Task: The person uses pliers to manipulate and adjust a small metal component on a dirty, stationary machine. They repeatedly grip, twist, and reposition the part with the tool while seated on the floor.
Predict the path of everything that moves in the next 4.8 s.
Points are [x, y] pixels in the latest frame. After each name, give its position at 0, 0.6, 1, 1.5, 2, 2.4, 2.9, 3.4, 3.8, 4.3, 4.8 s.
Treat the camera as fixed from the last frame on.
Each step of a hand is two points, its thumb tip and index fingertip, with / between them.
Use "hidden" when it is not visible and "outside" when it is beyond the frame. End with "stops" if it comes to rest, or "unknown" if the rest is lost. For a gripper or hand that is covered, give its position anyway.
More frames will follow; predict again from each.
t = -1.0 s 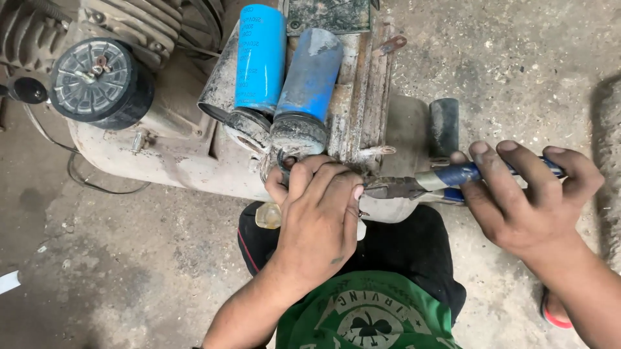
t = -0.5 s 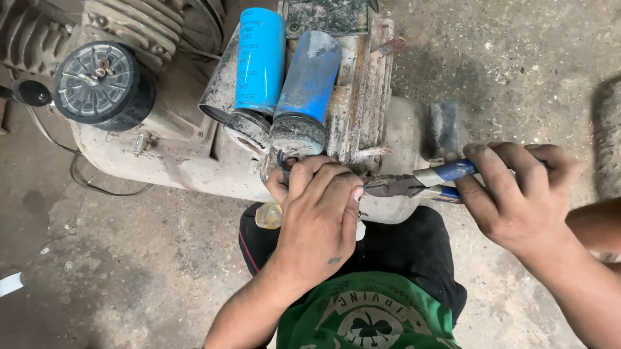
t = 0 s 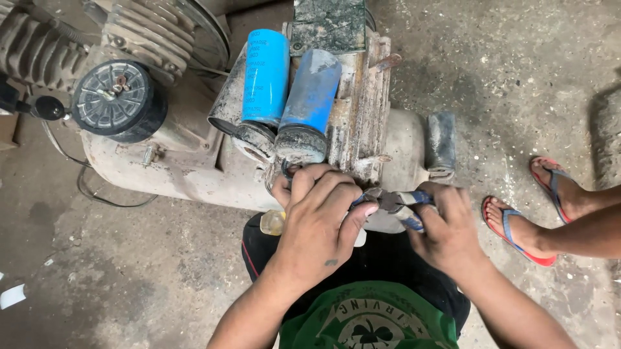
blue-handled pliers: [406, 206] [397, 217] [420, 207] [420, 209] [390, 223] [382, 225] [449, 197] [497, 177] [488, 232] [479, 276] [479, 276]
left hand: [371, 208]/[358, 200] [362, 204]/[362, 198] [363, 204]/[369, 194] [365, 204]/[371, 195] [358, 199]/[365, 190] [357, 201]/[363, 193] [355, 206]/[359, 196] [360, 207]/[358, 200] [366, 204]/[367, 201] [359, 200]/[368, 204] [364, 195]/[364, 213]
right hand: [407, 211]/[421, 214] [389, 225]/[403, 209] [430, 216]/[433, 205] [452, 221]/[437, 210] [378, 243]/[379, 243] [368, 249]/[369, 259] [424, 221]/[434, 187] [467, 192]/[472, 188] [476, 226]/[499, 220] [379, 223]/[364, 187] [378, 222]/[369, 194]

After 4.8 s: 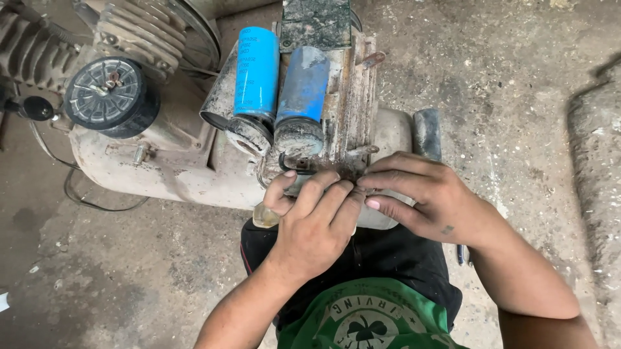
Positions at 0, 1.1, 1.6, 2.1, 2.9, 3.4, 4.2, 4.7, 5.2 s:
left hand: [355, 183]/[355, 200] [363, 193]/[365, 182] [365, 188]/[363, 185] [365, 189]/[362, 184] [360, 186]/[359, 178] [362, 186]/[360, 179] [351, 184]/[349, 184] [359, 186]/[359, 185] [372, 191]/[350, 189]
right hand: [369, 209]/[360, 183] [370, 191]/[373, 184] [366, 198]/[363, 169] [366, 194]/[373, 188] [367, 190]/[366, 177] [377, 192]/[386, 178] [358, 185]/[364, 184] [368, 189]/[367, 181] [361, 181]/[366, 186]

